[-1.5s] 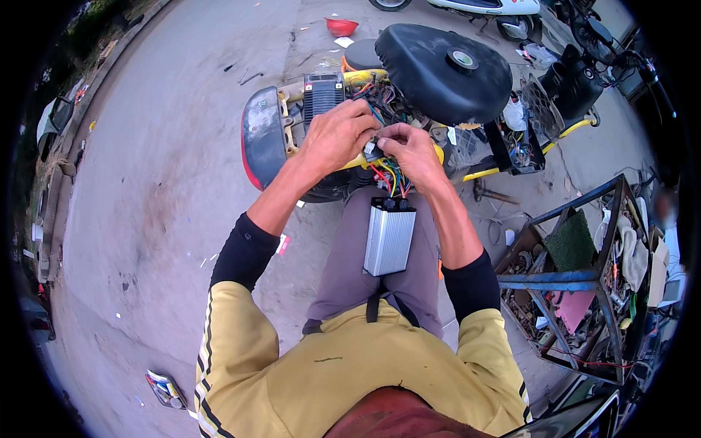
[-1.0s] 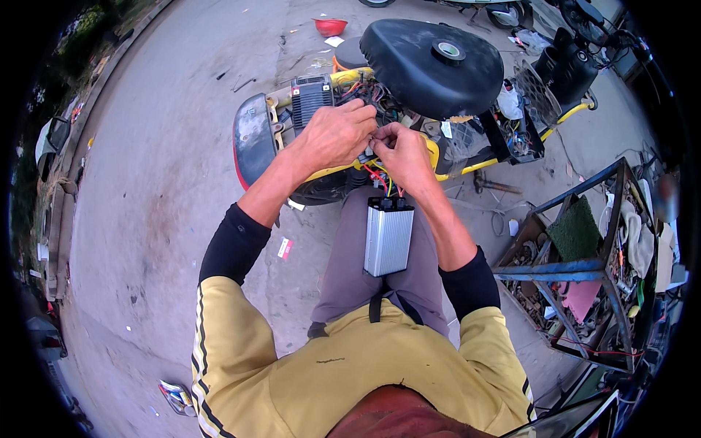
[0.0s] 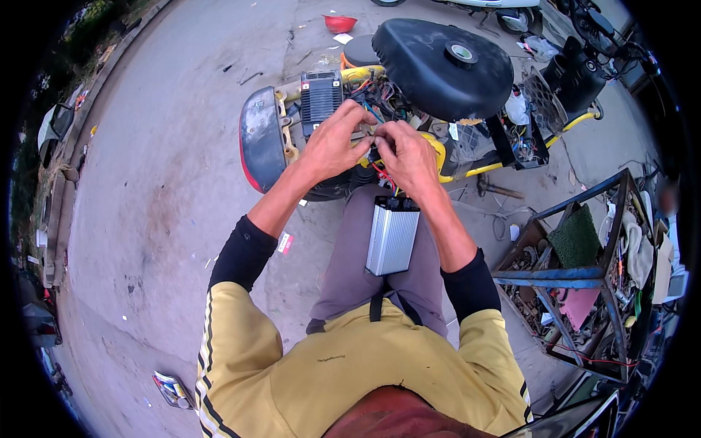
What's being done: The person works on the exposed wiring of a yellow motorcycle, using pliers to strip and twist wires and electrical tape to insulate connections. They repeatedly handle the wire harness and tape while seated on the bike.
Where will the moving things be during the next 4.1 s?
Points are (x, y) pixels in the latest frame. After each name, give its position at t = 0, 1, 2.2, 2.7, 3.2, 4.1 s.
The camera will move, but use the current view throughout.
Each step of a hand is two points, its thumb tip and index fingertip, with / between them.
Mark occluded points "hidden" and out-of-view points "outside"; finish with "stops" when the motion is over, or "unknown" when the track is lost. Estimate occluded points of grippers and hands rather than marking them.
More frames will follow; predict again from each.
black electrical tape roll: (460, 54) (460, 54) (417, 101) (416, 107) (407, 109) (396, 107)
multicolored wire harness with connectors: (373, 151) (387, 146) (396, 171) stops
left hand: (369, 140)/(370, 122) (374, 137)/(375, 128) (403, 121)/(404, 101) (395, 125)/(395, 111) (380, 122)/(375, 116) (376, 127)/(371, 119)
right hand: (378, 142)/(382, 134) (394, 141)/(394, 129) (406, 126)/(420, 109) (404, 133)/(421, 117) (399, 137)/(407, 117) (390, 135)/(399, 112)

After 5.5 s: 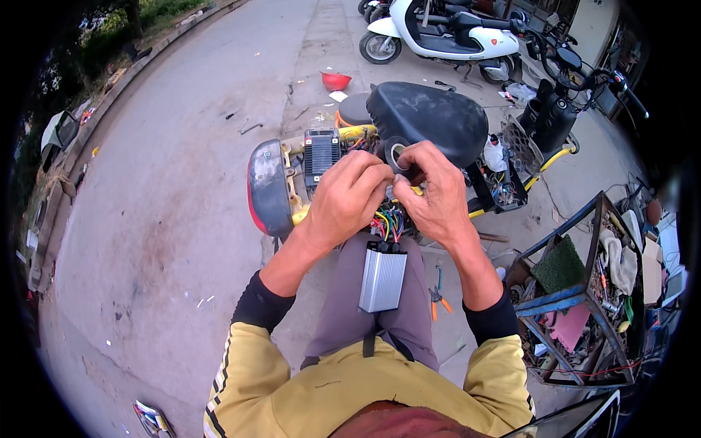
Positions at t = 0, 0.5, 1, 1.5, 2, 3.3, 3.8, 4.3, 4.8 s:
black electrical tape roll: (399, 154) (409, 165) (426, 115) stops
multicolored wire harness with connectors: (387, 208) (387, 208) (387, 208) (375, 197) (378, 196) stops
left hand: (382, 180)/(385, 172) (387, 180)/(383, 172) (341, 163)/(343, 152) (361, 182)/(368, 170) (366, 184)/(375, 169) stops
right hand: (398, 179)/(405, 164) (424, 161)/(417, 162) (432, 133)/(432, 122) (374, 197)/(377, 189) (372, 194)/(377, 190) (370, 199)/(372, 198) stops

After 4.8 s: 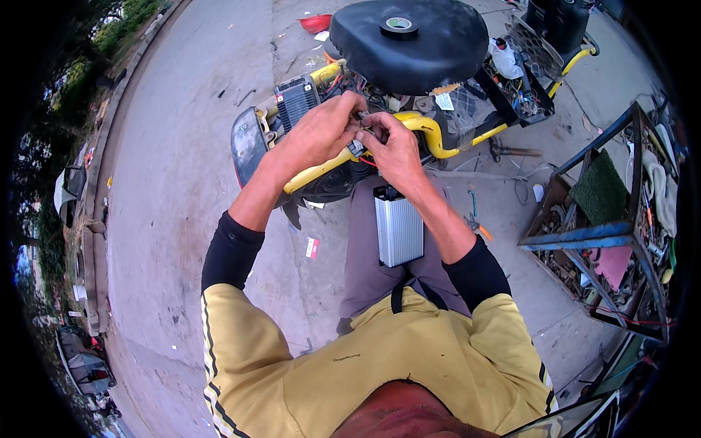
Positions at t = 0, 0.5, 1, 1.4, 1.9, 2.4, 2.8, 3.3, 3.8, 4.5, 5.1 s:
left hand: (354, 128)/(356, 109) (353, 127)/(352, 108) (353, 136)/(356, 119) (353, 133)/(357, 117) (350, 121)/(352, 105) (343, 117)/(343, 101) (341, 117)/(344, 109) (343, 122)/(349, 114) (347, 125)/(355, 117) (349, 131)/(351, 124) (350, 133)/(355, 125)

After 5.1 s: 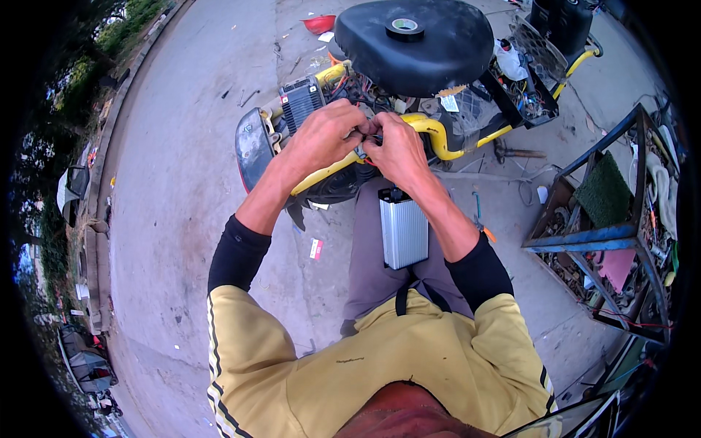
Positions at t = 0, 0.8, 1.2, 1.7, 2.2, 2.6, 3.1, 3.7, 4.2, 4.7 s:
left hand: (356, 135)/(360, 127) (355, 129)/(358, 126) (358, 131)/(361, 123) (358, 125)/(359, 101) (359, 135)/(361, 126) (358, 136)/(361, 126) (353, 135)/(358, 127) (355, 143)/(354, 133) (358, 135)/(357, 127) (358, 128)/(357, 125)

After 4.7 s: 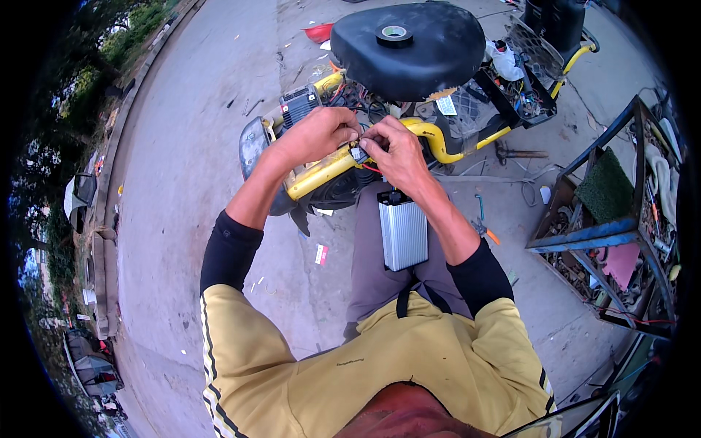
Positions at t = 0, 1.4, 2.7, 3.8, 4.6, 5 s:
left hand: (355, 134)/(354, 131) (354, 141)/(358, 133) (351, 135)/(352, 129) (355, 138)/(359, 132) (359, 149)/(351, 140) (353, 141)/(351, 134)

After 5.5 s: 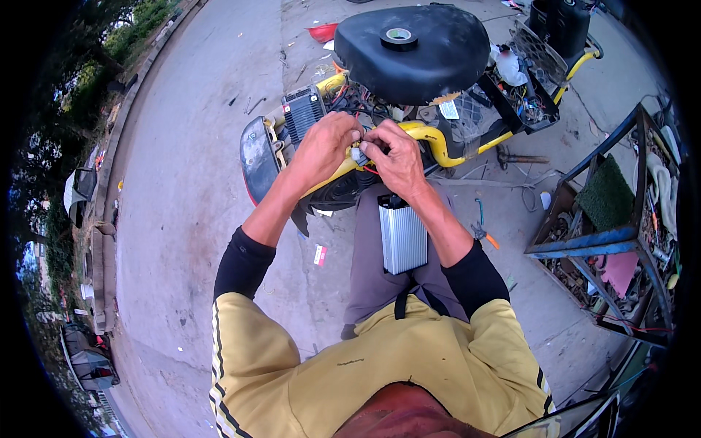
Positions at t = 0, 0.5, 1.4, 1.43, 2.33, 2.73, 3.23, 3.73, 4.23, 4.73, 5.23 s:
left hand: (354, 135)/(355, 132) (354, 142)/(356, 136) (353, 149)/(351, 140) (353, 148)/(351, 140) (354, 142)/(352, 137) (354, 143)/(355, 136) (362, 156)/(349, 151) (358, 150)/(357, 146) (350, 143)/(354, 138) (347, 149)/(350, 141) (348, 157)/(350, 151)
right hand: (364, 147)/(368, 142) (364, 147)/(366, 143) (364, 145)/(365, 140) (364, 144)/(365, 139) (366, 147)/(367, 144) (368, 145)/(369, 142) (363, 143)/(366, 139) (362, 131)/(370, 137) (364, 127)/(371, 139) (365, 136)/(370, 140) (394, 102)/(388, 87)

